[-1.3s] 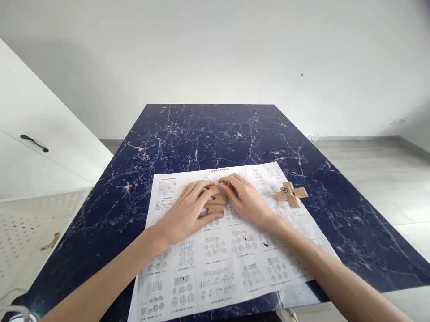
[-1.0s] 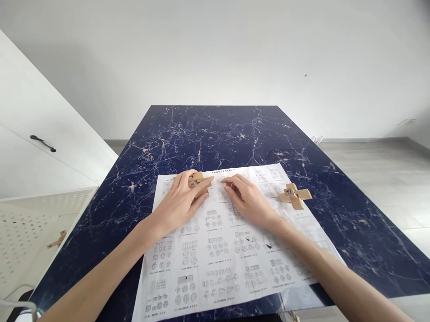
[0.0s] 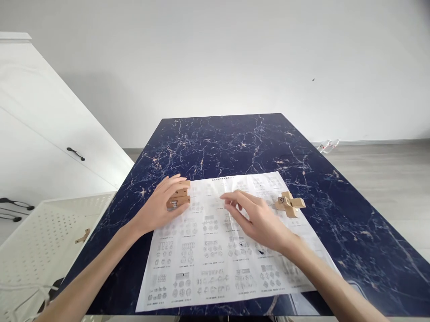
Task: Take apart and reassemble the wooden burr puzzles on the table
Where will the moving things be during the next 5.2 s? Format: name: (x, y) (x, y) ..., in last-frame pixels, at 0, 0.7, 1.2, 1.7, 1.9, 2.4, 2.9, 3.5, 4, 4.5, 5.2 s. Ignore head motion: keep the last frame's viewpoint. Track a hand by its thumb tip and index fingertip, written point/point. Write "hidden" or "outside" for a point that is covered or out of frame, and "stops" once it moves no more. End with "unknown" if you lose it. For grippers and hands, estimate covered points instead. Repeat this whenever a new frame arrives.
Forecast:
flat wooden slat with side notch: (178, 202) (181, 197) (180, 200) (178, 202) (175, 204) (171, 204) stops
wooden burr key block with logo: (287, 200) (287, 200) (286, 198) (286, 206) (277, 222) (274, 233) (275, 234) (277, 231) (233, 248) (224, 258) (216, 255)
notched wooden burr block: (290, 207) (290, 207) (290, 202) (290, 210) (279, 230) (277, 240) (277, 241) (279, 239) (234, 255) (226, 264) (222, 257)
notched wooden burr block: (292, 204) (292, 204) (292, 199) (292, 208) (276, 228) (274, 237) (276, 236) (279, 236) (233, 250) (226, 258) (225, 255)
left hand: (190, 203)/(191, 189) (189, 202)/(186, 194) (192, 204)/(185, 197) (190, 208)/(184, 201) (187, 210)/(183, 203) (176, 207)/(177, 201) (160, 212)/(155, 204) (162, 216)/(157, 208) (230, 279)/(223, 230) (231, 289)/(224, 241) (228, 281)/(222, 238)
right hand: (229, 206)/(220, 202) (324, 229)/(317, 225) (302, 204)/(303, 197) (296, 211)/(295, 211) (297, 231)/(289, 232) (290, 243)/(282, 238) (289, 242)/(282, 238) (292, 242)/(285, 238) (244, 258)/(238, 252) (237, 267)/(231, 264) (236, 268)/(232, 255)

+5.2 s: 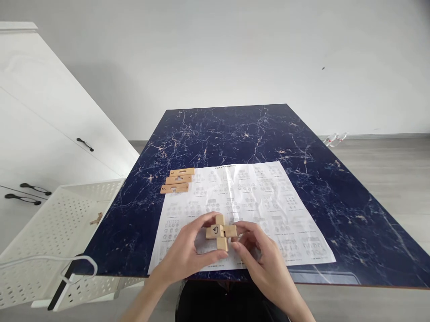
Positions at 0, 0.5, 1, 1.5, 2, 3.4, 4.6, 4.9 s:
wooden burr key block with logo: (216, 231) (215, 233) (227, 224) (234, 234) (229, 241) (211, 218) (181, 204) (171, 204)
notched wooden burr block: (221, 233) (222, 237) (233, 232) (240, 242) (235, 251) (229, 216) (226, 190) (224, 202)
notched wooden burr block: (224, 232) (227, 235) (234, 228) (243, 239) (239, 246) (231, 211) (223, 192) (222, 204)
left hand: (226, 251)/(222, 217) (231, 261)/(225, 223) (242, 245)/(229, 218) (250, 260)/(236, 223) (246, 285)/(235, 230) (239, 255)/(219, 195) (206, 209)/(194, 179) (228, 221)/(231, 188)
right hand: (233, 240)/(230, 230) (231, 244)/(225, 247) (241, 239)/(242, 254) (244, 249)/(242, 259) (238, 256)/(247, 277) (231, 222)/(232, 233) (226, 198)/(229, 209) (229, 209)/(231, 220)

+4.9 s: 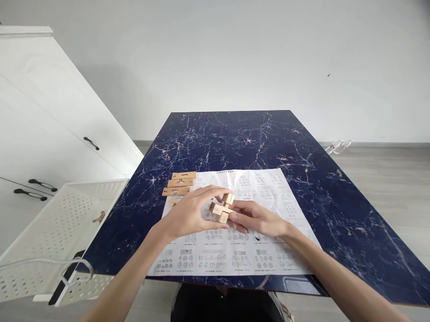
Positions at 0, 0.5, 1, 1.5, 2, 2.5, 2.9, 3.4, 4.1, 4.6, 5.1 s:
wooden burr key block with logo: (174, 202) (174, 202) (174, 202) (174, 202) (174, 202) (174, 202) (183, 208) (175, 210) (175, 207) stops
notched wooden burr block: (226, 209) (215, 218) (172, 221) (167, 219) (165, 219) (171, 216) (177, 214) (169, 218) (166, 216) stops
notched wooden burr block: (223, 211) (216, 216) (205, 207) (175, 210) (176, 210) (177, 210) (180, 209) (173, 212) (171, 210) stops
left hand: (229, 228)/(232, 195) (222, 235)/(216, 206) (180, 231)/(165, 213) (178, 223)/(159, 210) (169, 230)/(155, 210) (183, 222)/(165, 203) (189, 208)/(179, 196) (182, 215)/(169, 199) (174, 224)/(159, 205) (172, 226)/(156, 206) (172, 224)/(155, 205)
right hand: (230, 217)/(232, 227) (223, 221)/(218, 217) (210, 212)/(211, 208) (193, 213)/(188, 206) (268, 235)/(265, 226) (298, 236)/(294, 230) (299, 236)/(293, 229) (299, 236)/(293, 230) (303, 238)/(296, 232) stops

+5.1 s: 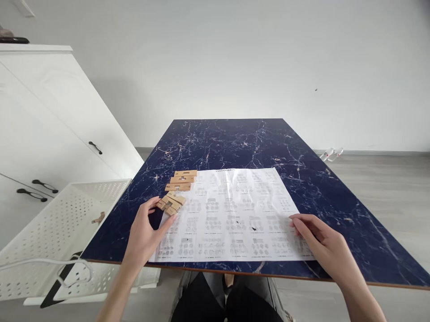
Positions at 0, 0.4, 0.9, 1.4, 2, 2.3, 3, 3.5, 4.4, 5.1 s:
left hand: (173, 215)/(157, 198) (174, 216)/(158, 199) (179, 209)/(164, 194) (178, 207)/(161, 193) (175, 208)/(160, 194) (176, 210)/(160, 194) (177, 209)/(161, 194) (176, 208)/(161, 194) (173, 211)/(159, 195) (184, 188)/(183, 170)

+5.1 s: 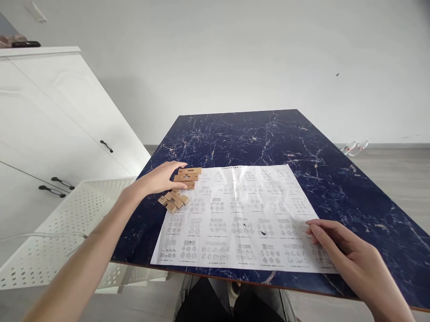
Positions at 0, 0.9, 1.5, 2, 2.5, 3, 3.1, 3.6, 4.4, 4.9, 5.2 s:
flat wooden slat with closed slot: (190, 171) (189, 168) (192, 167) (194, 167) (224, 180) (263, 205) (262, 210) (262, 210) (262, 210) (264, 206) (231, 166)
flat wooden slat with side notch: (187, 178) (187, 173) (191, 172) (206, 172) (226, 173) (258, 192) (260, 193) (250, 192) stops
flat wooden slat with side notch: (184, 185) (185, 177) hidden hidden hidden hidden hidden (227, 182) (280, 161) (275, 163) (269, 167)
left hand: (187, 186)/(186, 167) (192, 181)/(194, 168) (191, 176)/(195, 171) (188, 172)/(193, 167) (222, 179)/(222, 189) (255, 195)/(257, 202) (257, 197)/(262, 195) (234, 160)/(242, 169) (263, 196)/(261, 186) (261, 209)/(257, 209) (236, 168)/(241, 172)
right hand: (311, 230)/(307, 228) (311, 228)/(305, 227) (310, 227)/(304, 226) (310, 228)/(304, 227) (311, 227)/(304, 226) (311, 226)/(304, 225) (311, 225)/(304, 225) (311, 223)/(303, 224) (281, 161)/(281, 175) (277, 160)/(273, 170) (273, 166)/(268, 176)

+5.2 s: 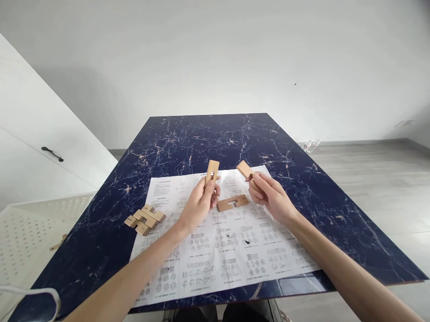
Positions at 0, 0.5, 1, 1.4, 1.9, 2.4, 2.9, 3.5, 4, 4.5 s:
flat wooden slat with closed slot: (212, 177) (219, 182) (222, 181) (225, 182) (232, 184) (230, 185) (236, 188) (207, 179) (208, 181) (212, 183)
flat wooden slat with side notch: (249, 176) (233, 189) (235, 192) (235, 192) (229, 187) (227, 188) (239, 186) (211, 181) (211, 183) (215, 191)
left hand: (217, 179)/(222, 182) (224, 191)/(225, 179) (222, 196)/(223, 174) (224, 198)/(228, 171) (230, 202)/(237, 175) (227, 199)/(233, 176) (219, 185)/(215, 168) (202, 172)/(215, 187) (204, 169)/(219, 181) (209, 173)/(222, 190)
right hand: (253, 175)/(249, 185) (236, 190)/(240, 201) (238, 193)/(239, 203) (237, 193)/(238, 204) (234, 191)/(233, 200) (233, 192)/(232, 204) (242, 183)/(254, 201) (243, 180)/(235, 194) (228, 208)/(229, 198) (228, 205)/(238, 207)

